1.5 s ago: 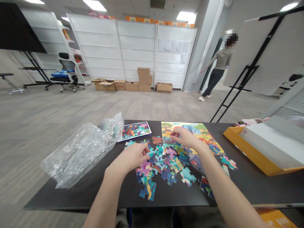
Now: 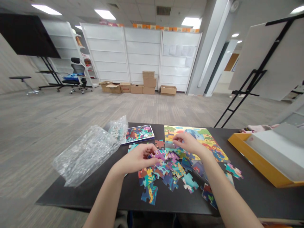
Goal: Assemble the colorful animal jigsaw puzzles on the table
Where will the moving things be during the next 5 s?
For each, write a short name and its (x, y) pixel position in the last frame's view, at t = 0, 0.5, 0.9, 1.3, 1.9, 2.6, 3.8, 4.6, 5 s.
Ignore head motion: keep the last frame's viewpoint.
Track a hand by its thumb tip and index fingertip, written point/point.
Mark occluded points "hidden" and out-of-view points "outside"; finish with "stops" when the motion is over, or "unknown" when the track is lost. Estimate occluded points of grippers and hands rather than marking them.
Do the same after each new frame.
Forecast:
purple octopus puzzle piece: (158, 156) (169, 152) (171, 154) (176, 155) (174, 156) (164, 147) (157, 152) (161, 151) (162, 151)
purple octopus puzzle piece: hidden hidden hidden hidden (194, 150) (173, 154) (174, 155) (169, 152) (168, 150)
left hand: (161, 162)/(158, 159) (168, 151)/(170, 148) (170, 154)/(170, 148) (176, 161)/(177, 151) (172, 162)/(175, 150) (163, 152)/(164, 142) (156, 156)/(155, 147) (162, 157)/(159, 148) (162, 156)/(160, 146)
right hand: (174, 141)/(174, 144) (224, 119)/(220, 121) (201, 139)/(199, 140) (196, 147)/(195, 147) (190, 155)/(190, 150) (179, 152)/(177, 151) (175, 152)/(176, 149) (171, 148)/(173, 146) (168, 148)/(171, 147)

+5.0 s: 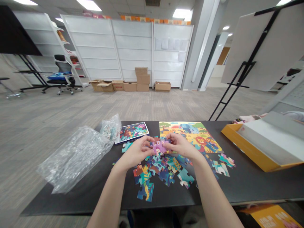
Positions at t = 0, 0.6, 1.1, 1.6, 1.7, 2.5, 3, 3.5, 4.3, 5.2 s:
purple octopus puzzle piece: (156, 148) (157, 146) (157, 145) (157, 145) (157, 144) (183, 128) (185, 125) (195, 136) (196, 136) hidden
purple octopus puzzle piece: (163, 146) (163, 145) (163, 143) (163, 143) (163, 143) (189, 128) (191, 125) (200, 135) (201, 136) hidden
left hand: (157, 153)/(155, 143) (159, 151)/(156, 142) (157, 151)/(156, 141) (157, 149)/(156, 141) (157, 149)/(156, 141) (155, 145)/(154, 137) (154, 146)/(154, 138) (155, 147)/(155, 138) (154, 147)/(155, 139) (146, 145)/(150, 142)
right hand: (162, 144)/(166, 142) (162, 142)/(166, 141) (162, 142)/(167, 139) (162, 144)/(166, 138) (162, 144)/(166, 139) (186, 128)/(192, 127) (187, 126)/(193, 124) (196, 137)/(198, 133) (197, 136)/(198, 134) (181, 131)/(181, 132)

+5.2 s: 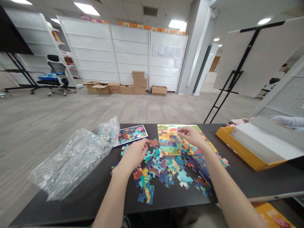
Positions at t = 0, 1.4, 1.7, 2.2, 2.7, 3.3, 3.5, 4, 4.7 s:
blue and teal puzzle piece: hidden (182, 146) (177, 145) (167, 142) (165, 145) stops
left hand: (146, 148)/(150, 144) (152, 150)/(154, 148) (158, 150)/(160, 147) (166, 145)/(165, 140) (162, 144)/(161, 142) (160, 143)/(160, 140) (159, 142)/(159, 140) (158, 143)/(159, 141) (160, 144)/(161, 142)
right hand: (179, 133)/(179, 135) (181, 152)/(184, 150) (179, 141)/(182, 143) (172, 143)/(175, 144) (173, 150)/(172, 147) (176, 145)/(177, 146) (182, 136)/(183, 138) (185, 139)/(186, 144) (184, 147)/(184, 145)

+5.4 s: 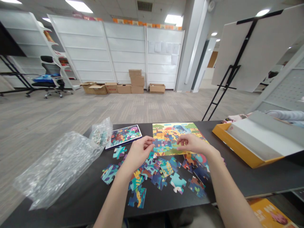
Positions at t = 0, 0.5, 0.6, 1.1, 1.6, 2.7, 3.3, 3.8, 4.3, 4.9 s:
blue and teal puzzle piece: (157, 144) (159, 147) (159, 147) (177, 132) (169, 138) (185, 130) (178, 137) stops
right hand: (176, 150)/(177, 147) (159, 155)/(155, 146) (159, 155)/(156, 145) (179, 135)/(177, 131) (172, 142)/(169, 139) (181, 133)/(180, 129) (182, 138)/(180, 135) (182, 139)/(181, 136) (180, 141)/(178, 135) (179, 141)/(178, 135)

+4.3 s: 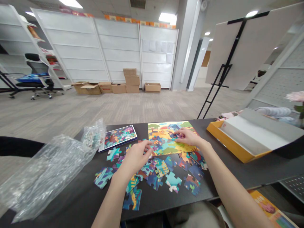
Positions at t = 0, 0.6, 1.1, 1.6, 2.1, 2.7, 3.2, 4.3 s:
right hand: (175, 140)/(173, 134) (175, 140)/(174, 134) (179, 135)/(178, 136) (178, 136)/(176, 136) (178, 136)/(177, 136) (183, 137)/(179, 138) (185, 133)/(184, 134) (185, 132)/(187, 134)

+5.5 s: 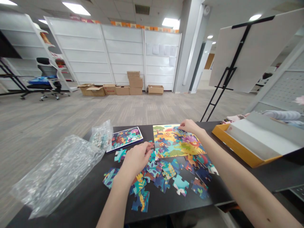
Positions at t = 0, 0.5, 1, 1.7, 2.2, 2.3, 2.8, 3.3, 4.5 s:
dark navy puzzle piece: (181, 130) (183, 129) (190, 131) (194, 133) (193, 134) (192, 134) (195, 134) (197, 136) (197, 136)
right hand: (180, 128)/(181, 129) (182, 128)/(184, 126) (188, 131)/(190, 131) (190, 130)/(191, 131) (189, 134)/(189, 134) (189, 134)/(189, 134) (193, 129)/(192, 132) (194, 137)/(193, 136) (196, 138)/(193, 136)

